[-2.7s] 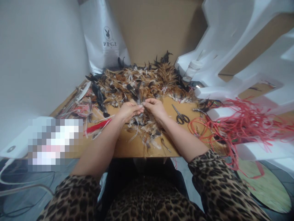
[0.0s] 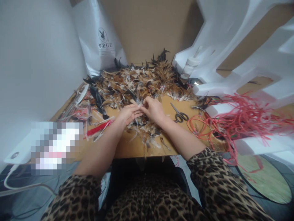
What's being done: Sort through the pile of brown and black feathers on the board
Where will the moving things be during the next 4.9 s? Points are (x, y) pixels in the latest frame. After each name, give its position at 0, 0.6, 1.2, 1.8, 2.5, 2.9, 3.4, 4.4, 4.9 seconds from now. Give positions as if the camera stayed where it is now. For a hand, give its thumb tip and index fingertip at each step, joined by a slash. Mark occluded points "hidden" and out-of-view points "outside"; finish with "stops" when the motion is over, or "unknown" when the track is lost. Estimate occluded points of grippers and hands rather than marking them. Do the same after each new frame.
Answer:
brown and green-black feather bunch: (136, 98) (135, 94) (133, 95) (135, 95) (138, 95) (139, 94) (131, 93) (138, 97) (139, 95)
left hand: (142, 106)/(142, 106) (142, 104)/(141, 107) (138, 103)/(139, 104) (139, 105)/(140, 104) (142, 107)/(143, 109) (143, 107)/(142, 110) (136, 102)/(136, 103) (142, 107)/(142, 109) (142, 106)/(142, 109)
right hand: (142, 106)/(144, 105) (144, 103)/(144, 104) (153, 93)/(153, 96) (141, 105)/(141, 104) (142, 102)/(145, 105) (141, 102)/(145, 105) (154, 103)/(155, 105) (143, 103)/(144, 104) (141, 104)/(143, 104)

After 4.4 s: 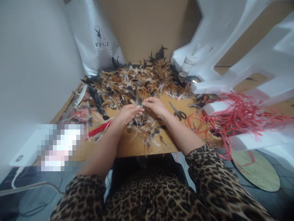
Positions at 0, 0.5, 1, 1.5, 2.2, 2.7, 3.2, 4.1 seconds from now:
brown and green-black feather bunch: (137, 97) (138, 95) (141, 94) (143, 94) (128, 91) (123, 92) (123, 92) (135, 98)
thin white tie strip: (134, 136) (134, 136) (134, 136) (134, 136) (134, 136) (134, 136) (134, 120) (140, 107)
left hand: (141, 107)/(142, 109) (141, 106)/(141, 109) (143, 108)/(142, 111) (143, 109)/(143, 111) (136, 101)/(136, 104) (131, 98)/(130, 101) (131, 98)/(131, 101) (138, 107)/(139, 109)
right hand: (142, 103)/(144, 104) (140, 104)/(142, 104) (141, 105)/(144, 106) (139, 105)/(143, 107) (141, 106)/(141, 106) (140, 124)/(136, 126) (142, 118)/(141, 117) (145, 106)/(147, 105)

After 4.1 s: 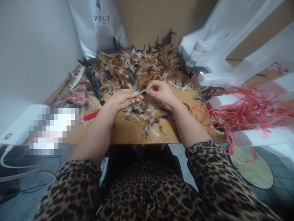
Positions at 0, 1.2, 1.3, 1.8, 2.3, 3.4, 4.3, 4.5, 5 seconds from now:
brown and green-black feather bunch: (136, 82) (135, 82) (135, 83) (140, 93) (142, 75) (150, 78) (153, 87) (147, 83) (146, 78)
left hand: (138, 94)/(139, 96) (139, 94)/(137, 97) (138, 95)/(136, 98) (145, 107)/(142, 110) (143, 91)/(141, 96) (145, 93)/(144, 97) (145, 100)/(145, 102) (143, 97)/(143, 98) (143, 94)/(143, 96)
right hand: (147, 92)/(148, 92) (147, 90)/(146, 91) (146, 91)/(144, 93) (142, 98)/(143, 99) (144, 91)/(145, 93) (146, 91)/(147, 91) (145, 93)/(146, 95) (143, 93)/(145, 92) (145, 88)/(148, 90)

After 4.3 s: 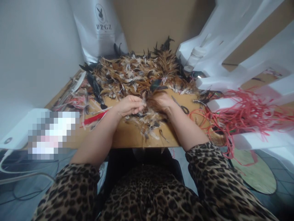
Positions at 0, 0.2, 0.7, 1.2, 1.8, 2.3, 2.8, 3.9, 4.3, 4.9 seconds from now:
brown and green-black feather bunch: (153, 91) (147, 87) (146, 83) (144, 85) (141, 87) (140, 87) (141, 87) (140, 87) (141, 88) (142, 90)
left hand: (145, 104)/(145, 106) (143, 101)/(143, 102) (143, 98)/(143, 100) (142, 95)/(141, 97) (143, 97)/(141, 99) (143, 101)/(142, 99) (143, 100)/(141, 100) (142, 102)/(140, 99) (143, 104)/(141, 101) (139, 100)/(141, 98)
right hand: (145, 97)/(146, 99) (143, 97)/(145, 96) (145, 93)/(148, 94) (143, 95)/(146, 96) (142, 98)/(144, 100) (141, 98)/(144, 101) (144, 96)/(143, 95) (143, 98)/(142, 98) (141, 102)/(141, 100) (142, 102)/(141, 101)

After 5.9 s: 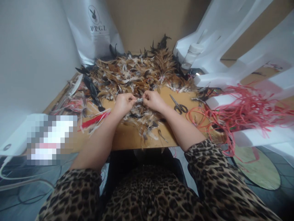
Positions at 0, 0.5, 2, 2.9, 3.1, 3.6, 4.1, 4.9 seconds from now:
brown and green-black feather bunch: (140, 90) (140, 90) (138, 85) stops
left hand: (136, 101)/(136, 101) (137, 101)/(135, 101) (138, 98)/(137, 99) (140, 98)/(137, 98) (138, 96)/(136, 97) (137, 94)/(134, 96) stops
right hand: (145, 101)/(143, 101) (145, 98)/(144, 98) (139, 95)/(143, 98) (142, 90)/(143, 92) (142, 89)/(144, 92) (142, 90)/(144, 93) (137, 94)/(142, 97) (137, 94)/(141, 97)

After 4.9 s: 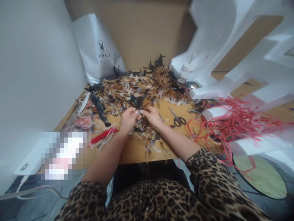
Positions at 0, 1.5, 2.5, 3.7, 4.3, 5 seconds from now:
brown and green-black feather bunch: (139, 103) (143, 100) (185, 94) hidden hidden hidden
small brown feather bunch: hidden hidden hidden (141, 109) (145, 107) (143, 117)
left hand: (140, 111)/(137, 111) (139, 111)/(138, 109) (134, 109)/(134, 107) (133, 108)/(133, 107) (139, 112)/(138, 109) (140, 114)/(142, 114)
right hand: (140, 110)/(143, 113) (145, 106)/(148, 109) (183, 98)/(185, 96) (144, 112)/(147, 112) (147, 110)/(149, 109) (146, 114)/(146, 112)

